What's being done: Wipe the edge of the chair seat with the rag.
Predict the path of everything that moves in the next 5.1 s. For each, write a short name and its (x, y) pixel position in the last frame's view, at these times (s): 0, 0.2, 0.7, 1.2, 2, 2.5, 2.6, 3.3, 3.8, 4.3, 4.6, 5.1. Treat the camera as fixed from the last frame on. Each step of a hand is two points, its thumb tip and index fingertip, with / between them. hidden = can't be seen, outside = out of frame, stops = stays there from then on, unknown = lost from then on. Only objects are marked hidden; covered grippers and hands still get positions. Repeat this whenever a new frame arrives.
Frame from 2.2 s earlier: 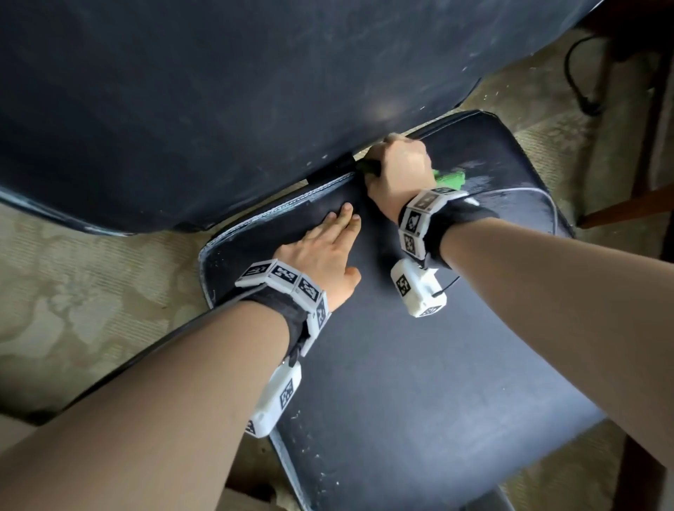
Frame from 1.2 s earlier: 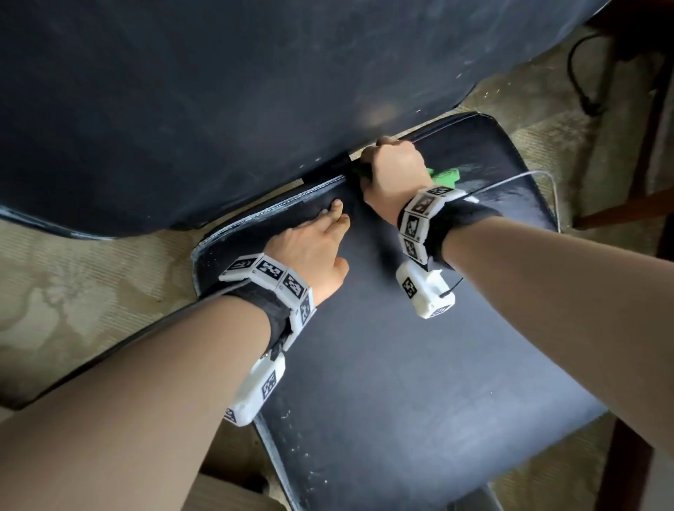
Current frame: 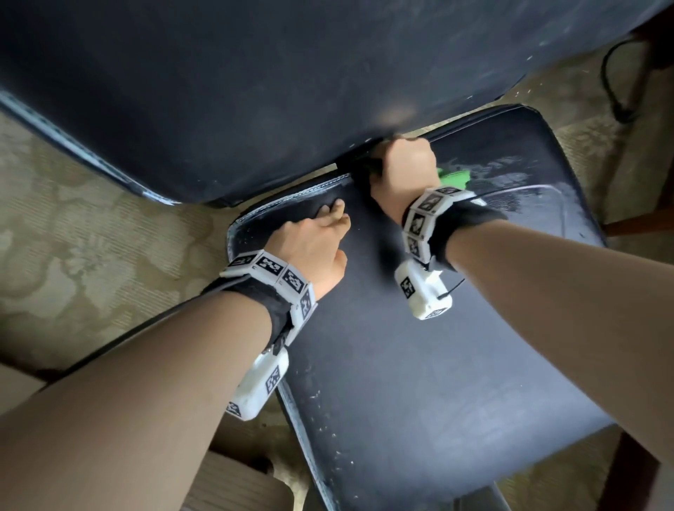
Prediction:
green rag: (452, 179) (450, 179) (447, 178) (453, 183) (350, 237) (337, 237) (344, 241) (341, 251) (314, 260) (285, 268) (288, 266) (223, 311)
left hand: (334, 243)/(349, 213) (327, 255)/(347, 208) (326, 258)/(347, 209) (317, 250)/(328, 207) (345, 216)/(324, 209) (279, 207)/(283, 188) (302, 202)/(293, 181) (338, 204)/(328, 174) (301, 215)/(299, 205) (255, 245)/(286, 219) (276, 232)/(294, 207) (207, 285)/(218, 260)
right hand: (373, 171)/(371, 158) (371, 157)/(371, 150) (367, 184)/(362, 171) (383, 180)/(378, 166) (357, 219)/(335, 194) (386, 210)/(363, 172) (385, 215)/(362, 175) (379, 211)/(356, 178) (379, 220)/(355, 182) (376, 224)/(356, 184) (323, 254)/(316, 197) (297, 289)/(314, 213)

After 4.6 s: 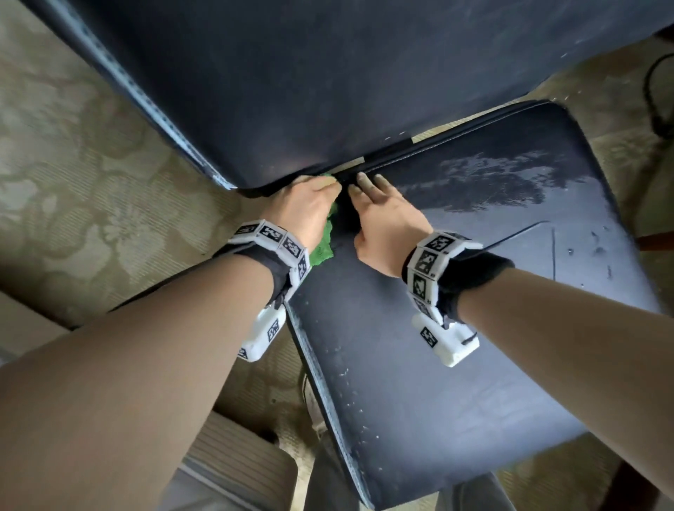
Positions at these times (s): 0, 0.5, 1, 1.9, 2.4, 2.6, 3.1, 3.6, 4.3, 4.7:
green rag: (323, 242) (260, 279) (274, 316) (272, 259) (289, 322) (274, 263) (279, 327) (315, 366) (323, 391) (320, 383)
left hand: (316, 209)/(334, 188) (248, 253)/(259, 231) (269, 296)/(270, 275) (259, 230)/(259, 219) (275, 286)/(279, 275) (264, 237)/(265, 229) (264, 295)/(260, 285) (308, 350)/(308, 341) (316, 376)/(312, 371) (312, 368)/(309, 360)
right hand: (359, 233)/(357, 180) (330, 265)/(352, 195) (330, 260)/(352, 191) (330, 256)/(353, 189) (330, 255)/(352, 188) (330, 256)/(353, 187) (331, 255)/(354, 186) (330, 254)/(354, 185) (336, 372)/(332, 293) (333, 367)/(338, 293)

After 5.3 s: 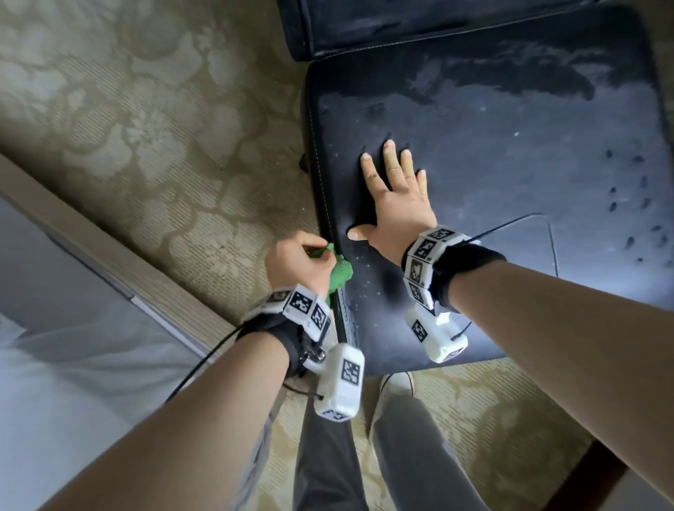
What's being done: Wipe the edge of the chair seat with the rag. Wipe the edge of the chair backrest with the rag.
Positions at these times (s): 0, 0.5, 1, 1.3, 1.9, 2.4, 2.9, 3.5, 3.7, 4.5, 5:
green rag: (338, 270) (349, 288) (348, 302) (361, 354) (368, 368) (369, 404) (379, 387) (380, 393) (364, 399) (373, 399) hidden
left hand: (330, 250)/(327, 243) (339, 268)/(335, 261) (340, 277)/(335, 271) (352, 329)/(347, 321) (357, 349)/(349, 342) (357, 381)/(352, 374) (361, 376)/(356, 371) (356, 371)/(352, 367) (347, 382)/(343, 377) (363, 325)/(342, 315) unknown
right hand: (350, 230)/(369, 153) (350, 230)/(368, 154) (369, 310)/(374, 239) (373, 311)/(384, 248) (380, 332)/(386, 272) (385, 341)/(391, 291) (388, 365)/(386, 317) (387, 365)/(385, 316) (397, 368)/(392, 320) (368, 356)/(373, 306) unknown

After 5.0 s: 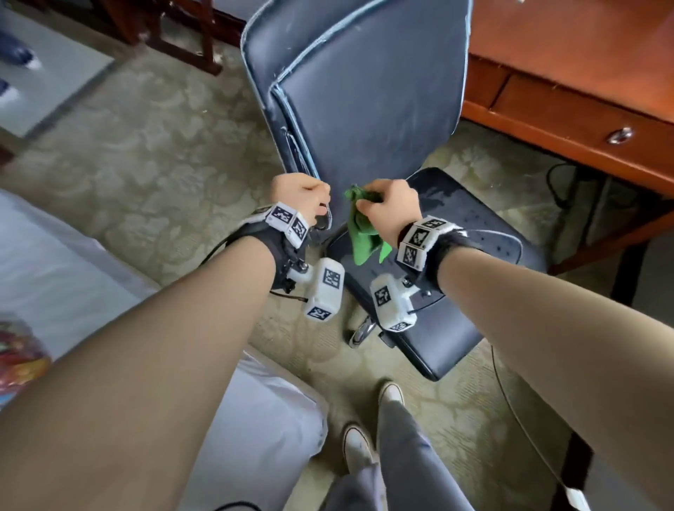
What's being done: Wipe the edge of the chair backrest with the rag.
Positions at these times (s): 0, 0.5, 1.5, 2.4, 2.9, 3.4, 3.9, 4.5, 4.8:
green rag: (364, 229) (314, 136) (298, 158) (290, 200) (295, 229) (298, 235) (307, 256) (320, 267) (303, 251)
black leather swivel chair: (390, 169) (384, 129) (373, 147) (356, 167) (363, 181) (361, 195) (350, 206) (347, 215) (360, 217)
left hand: (324, 191)/(329, 195) (278, 110)/(263, 97) (277, 115)/(267, 115) (274, 161)/(255, 159) (274, 182)/(257, 181) (277, 188)/(261, 202) (277, 195)/(259, 212) (278, 200)/(262, 217) (278, 202)/(260, 221)
right hand: (360, 201)/(359, 196) (306, 109)/(310, 103) (295, 126)/(303, 121) (286, 168)/(290, 161) (295, 197)/(299, 192) (298, 207)/(301, 200) (316, 229)/(316, 222) (325, 239)/(324, 232) (309, 222)/(307, 216)

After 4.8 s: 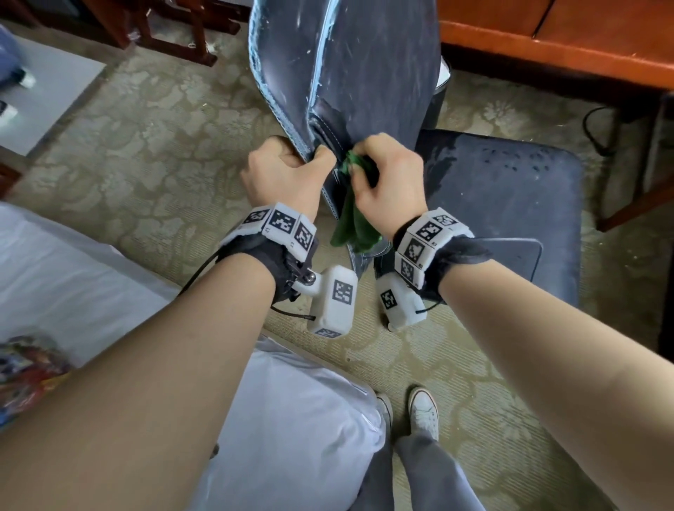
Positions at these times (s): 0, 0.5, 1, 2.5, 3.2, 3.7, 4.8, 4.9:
green rag: (355, 209) (349, 160) (351, 151) (353, 152) (351, 131) (357, 141) (354, 126) (356, 130)
black leather swivel chair: (427, 153) (448, 107) (451, 105) (448, 58) (447, 5) (446, 38) (455, 14) (450, 37)
left hand: (322, 146)/(304, 171) (321, 142)/(298, 149) (309, 130)/(294, 152) (291, 78)/(290, 124) (287, 65)/(286, 110) (289, 61)/(292, 102) (297, 53)/(280, 98) (303, 25)/(276, 72)
right hand: (360, 171)/(356, 164) (339, 115)/(345, 107) (338, 99)/(339, 92) (331, 103)/(334, 96) (337, 43)/(329, 47) (328, 93)/(324, 87) (337, 49)/(337, 48) (339, 74)/(336, 71)

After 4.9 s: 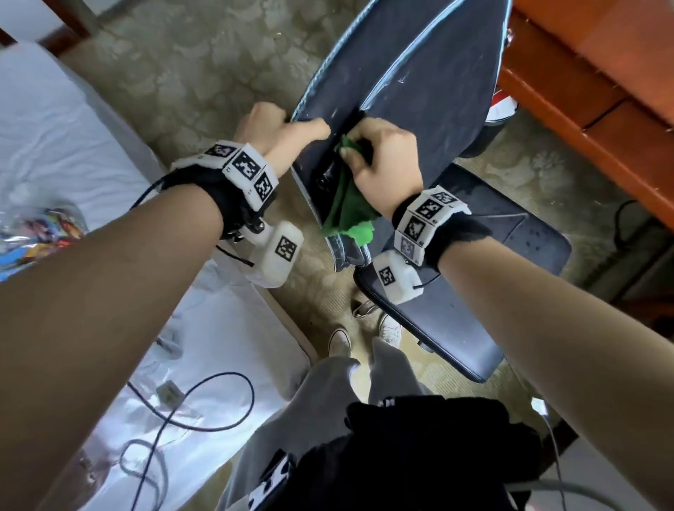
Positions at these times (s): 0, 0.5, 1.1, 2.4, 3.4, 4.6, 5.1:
green rag: (349, 198) (380, 153) (388, 148) (405, 133) (441, 83) (495, 37) (491, 39)
black leather swivel chair: (432, 174) (458, 104) (465, 95) (473, 80) (410, 122) (443, 121) hidden
left hand: (331, 124)/(301, 145) (346, 126)/(301, 115) (347, 119)/(303, 106) (393, 47)/(353, 18) outside outside unknown
right hand: (352, 154)/(352, 150) (387, 83)/(386, 82) (392, 72)/(392, 70) (399, 69)/(399, 65) (455, 6)/(459, 4) outside outside

